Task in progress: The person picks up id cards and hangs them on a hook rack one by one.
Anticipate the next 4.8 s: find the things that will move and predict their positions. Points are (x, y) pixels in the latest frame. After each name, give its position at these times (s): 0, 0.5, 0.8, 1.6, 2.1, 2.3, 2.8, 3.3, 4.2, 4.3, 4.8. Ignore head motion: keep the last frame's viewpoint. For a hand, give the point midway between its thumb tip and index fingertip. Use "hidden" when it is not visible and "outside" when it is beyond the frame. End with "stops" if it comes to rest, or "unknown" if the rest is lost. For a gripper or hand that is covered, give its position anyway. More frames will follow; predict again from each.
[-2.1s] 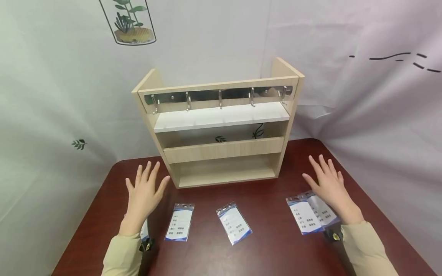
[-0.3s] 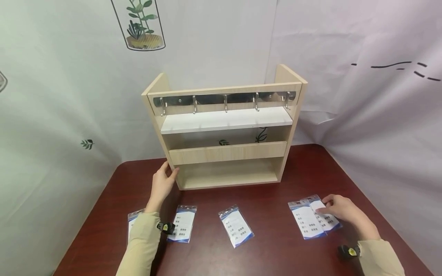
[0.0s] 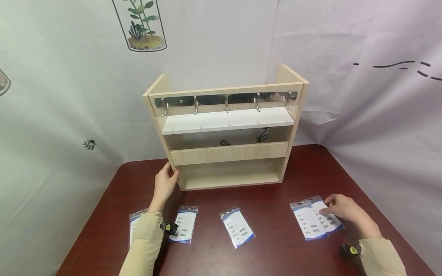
white and blue ID card in clear sleeve: (325, 215) (325, 214) (325, 214) (324, 214) (324, 213) (323, 212) (320, 205) (316, 189) (311, 152) (310, 146) (304, 129)
right hand: (325, 211) (326, 208) (324, 210) (325, 210) (325, 208) (324, 205) (324, 196) (320, 179) (317, 142) (317, 136) (314, 119)

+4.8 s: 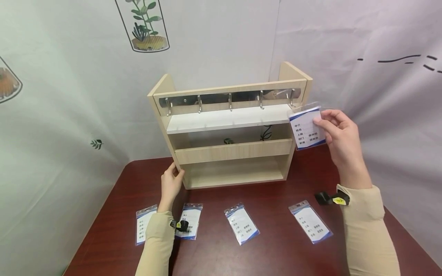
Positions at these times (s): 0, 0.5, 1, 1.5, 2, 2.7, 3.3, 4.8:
white and blue ID card in clear sleeve: (307, 126) (299, 124) (297, 127) (297, 128) (293, 127) (291, 126) stops
right hand: (318, 116) (309, 114) (305, 115) (304, 116) (303, 118) (301, 120) (301, 121) (310, 141)

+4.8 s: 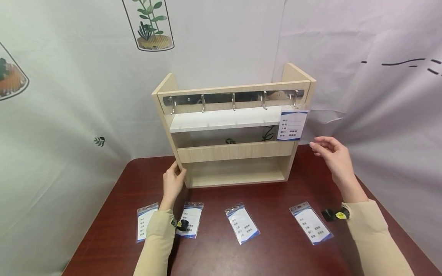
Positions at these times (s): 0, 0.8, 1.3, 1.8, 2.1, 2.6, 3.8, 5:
right hand: (312, 143) (308, 163) (309, 173) (309, 181) (308, 186) (307, 195) (305, 211) (310, 208)

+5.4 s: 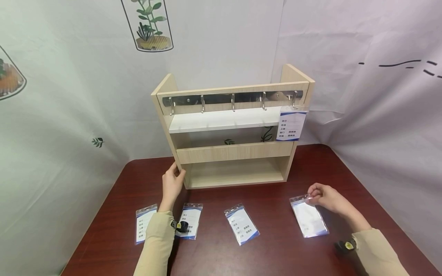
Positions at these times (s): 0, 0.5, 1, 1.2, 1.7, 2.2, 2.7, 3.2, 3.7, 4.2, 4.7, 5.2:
white and blue ID card in clear sleeve: (309, 216) (305, 206) (303, 199) (301, 191) (301, 178) (299, 165) (297, 153) (291, 141) (282, 133) (270, 129) (266, 130) (265, 131)
right hand: (308, 202) (305, 191) (305, 184) (305, 177) (307, 164) (306, 151) (305, 138) (301, 123) (292, 113) (280, 108) (275, 106) (274, 106)

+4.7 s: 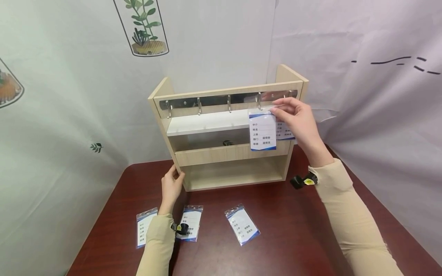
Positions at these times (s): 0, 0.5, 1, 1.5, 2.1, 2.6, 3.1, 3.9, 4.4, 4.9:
right hand: (270, 106) (269, 106) (269, 106) (268, 106) (269, 107) (273, 107) (280, 113) (271, 133) (266, 143) (266, 152)

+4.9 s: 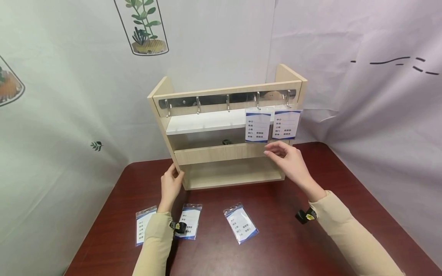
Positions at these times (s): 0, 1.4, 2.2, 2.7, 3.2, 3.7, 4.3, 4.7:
right hand: (264, 151) (259, 177) (254, 185) (251, 191) (245, 200) (243, 205) (244, 210) (240, 211)

